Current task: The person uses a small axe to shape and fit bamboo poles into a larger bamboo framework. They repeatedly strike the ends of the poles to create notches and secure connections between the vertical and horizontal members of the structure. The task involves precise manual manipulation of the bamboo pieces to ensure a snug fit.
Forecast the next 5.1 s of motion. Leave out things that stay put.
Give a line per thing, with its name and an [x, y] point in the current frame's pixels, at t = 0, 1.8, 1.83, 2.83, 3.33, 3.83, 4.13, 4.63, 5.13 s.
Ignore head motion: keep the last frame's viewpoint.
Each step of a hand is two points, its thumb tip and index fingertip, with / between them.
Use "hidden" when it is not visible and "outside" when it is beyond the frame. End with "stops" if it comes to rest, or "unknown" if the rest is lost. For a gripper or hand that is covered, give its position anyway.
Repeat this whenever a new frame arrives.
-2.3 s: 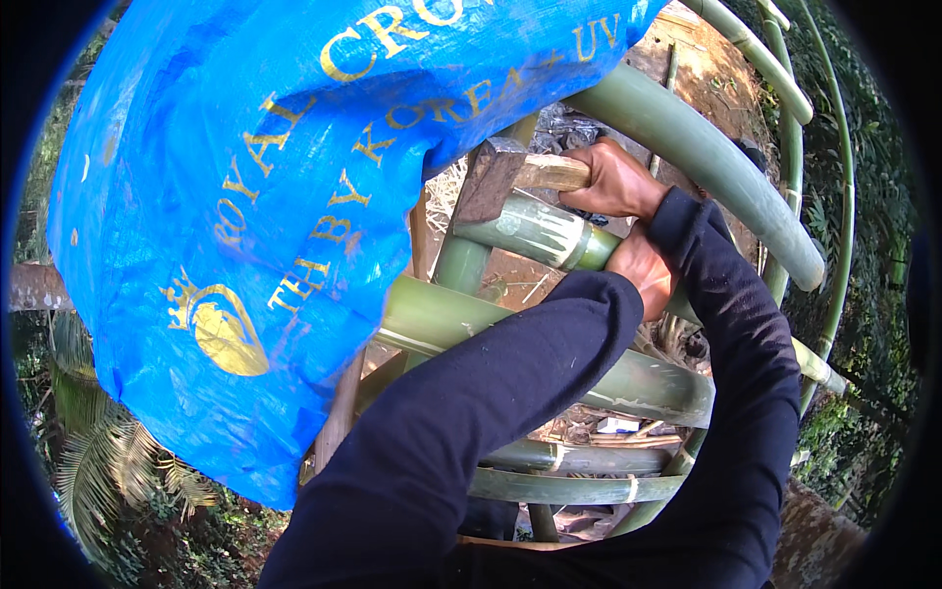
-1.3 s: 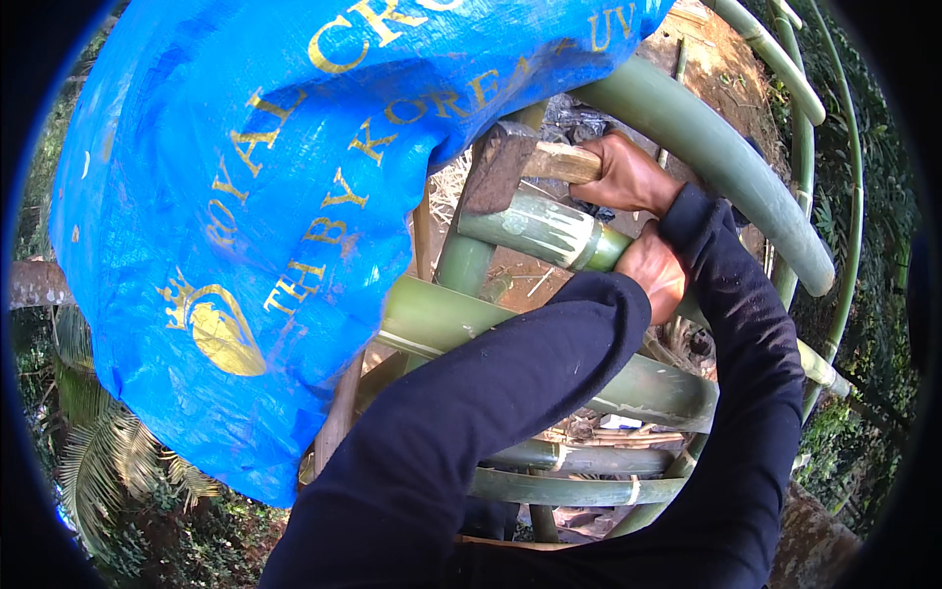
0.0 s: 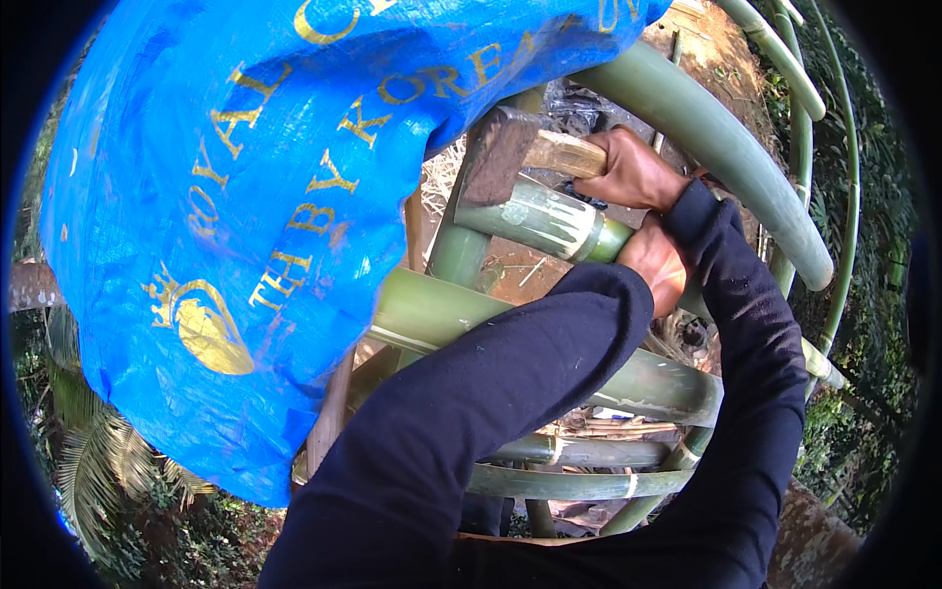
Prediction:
small axe with wooden handle: [531, 152] [536, 148] [546, 130] [573, 90] [540, 157] [584, 84] [556, 117] [541, 160] [585, 93]
left hand: [661, 286]/[672, 264] [683, 271]/[697, 246] stops

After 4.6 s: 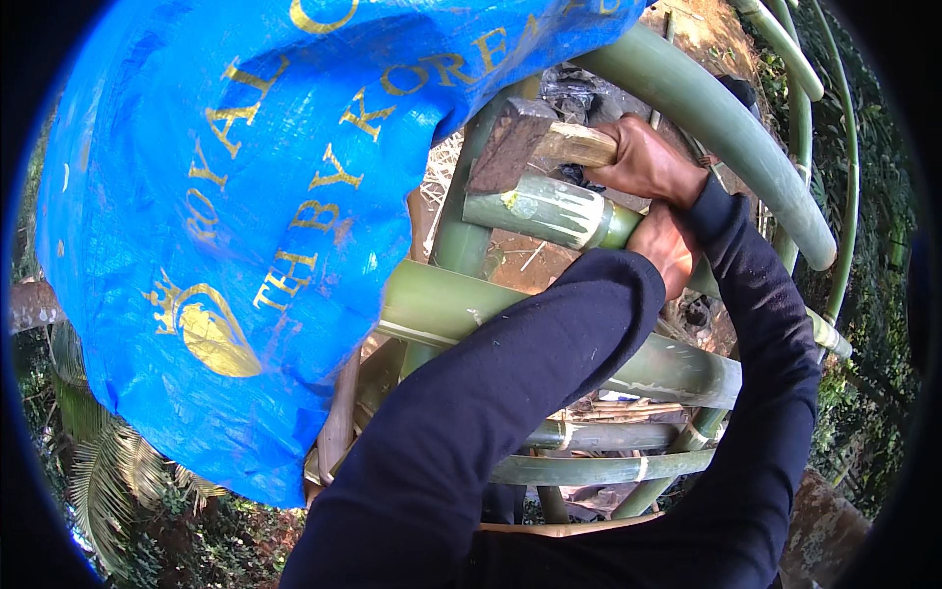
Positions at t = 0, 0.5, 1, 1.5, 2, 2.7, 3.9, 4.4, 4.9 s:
small axe with wooden handle: [540, 143] [583, 75] [538, 146] [582, 73] [538, 149] [539, 148] [756, 291] [746, 250] [746, 248]
left hand: [685, 250]/[702, 221] [685, 248]/[701, 223] [683, 252]/[695, 228] [686, 247]/[698, 224] [685, 254]/[695, 231] [683, 257]/[695, 233] [659, 275]/[660, 227] [657, 263]/[655, 216] [657, 262]/[653, 216]
right hand: [588, 171]/[586, 157] [590, 162]/[585, 147] [591, 171]/[596, 158] [593, 160]/[590, 143] [593, 172]/[590, 157] [595, 169]/[595, 152] [767, 323]/[775, 295] [742, 279]/[747, 252] [741, 280]/[747, 257]

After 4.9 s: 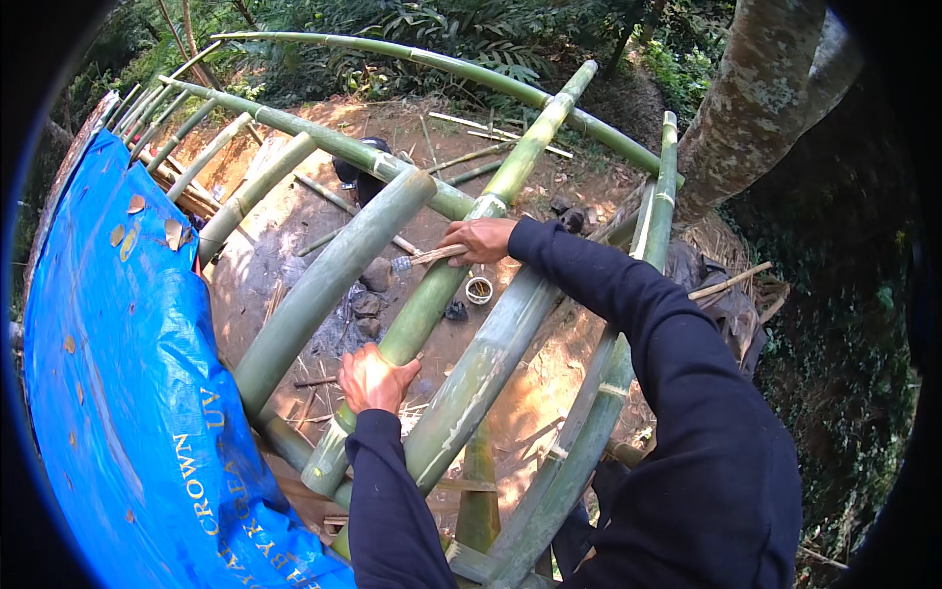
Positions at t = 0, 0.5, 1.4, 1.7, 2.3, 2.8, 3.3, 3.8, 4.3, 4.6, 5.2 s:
small axe with wooden handle: [427, 258] [430, 256] [439, 227] [490, 286] [602, 525] [475, 544] [351, 374] [361, 366] [363, 367] stops
left hand: [411, 364]/[378, 360] [415, 366]/[380, 361] [368, 352]/[375, 338] [501, 442]/[524, 419] [595, 544]/[605, 508] [519, 575]/[501, 571] [308, 505]/[310, 498] [302, 456]/[305, 458] [300, 461]/[309, 472] stops
right hand: [452, 267]/[439, 252] [454, 269]/[440, 252] [465, 237]/[450, 217] [514, 354]/[501, 345] [613, 548]/[601, 534] [513, 571]/[518, 555] [391, 381]/[394, 358] [394, 372]/[387, 337] [390, 376]/[389, 341] stops

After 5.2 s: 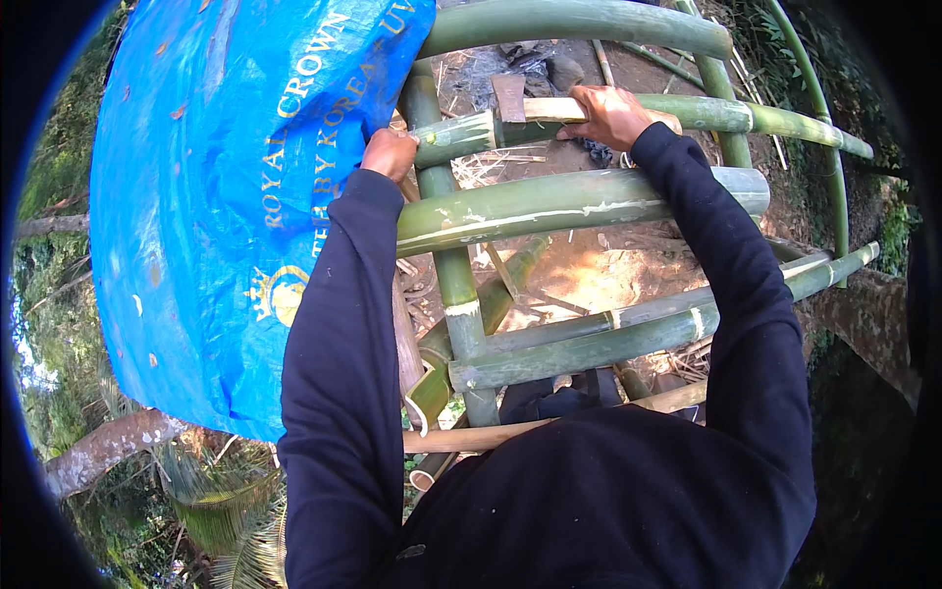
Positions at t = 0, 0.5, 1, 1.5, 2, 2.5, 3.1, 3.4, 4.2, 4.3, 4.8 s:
bunch of metal nails: hidden hidden [401, 139] [399, 143] [411, 130] [414, 128] [415, 128] [412, 120] [415, 143] [417, 128] hidden
left hand: [415, 136]/[408, 148] [414, 131]/[411, 141] [403, 136]/[404, 147] [398, 136]/[398, 145] [410, 133]/[406, 130] [414, 130]/[412, 123] [416, 128]/[418, 123] [407, 119]/[407, 115] [402, 121]/[414, 116] [403, 126]/[414, 122] [527, 496]/[519, 503]

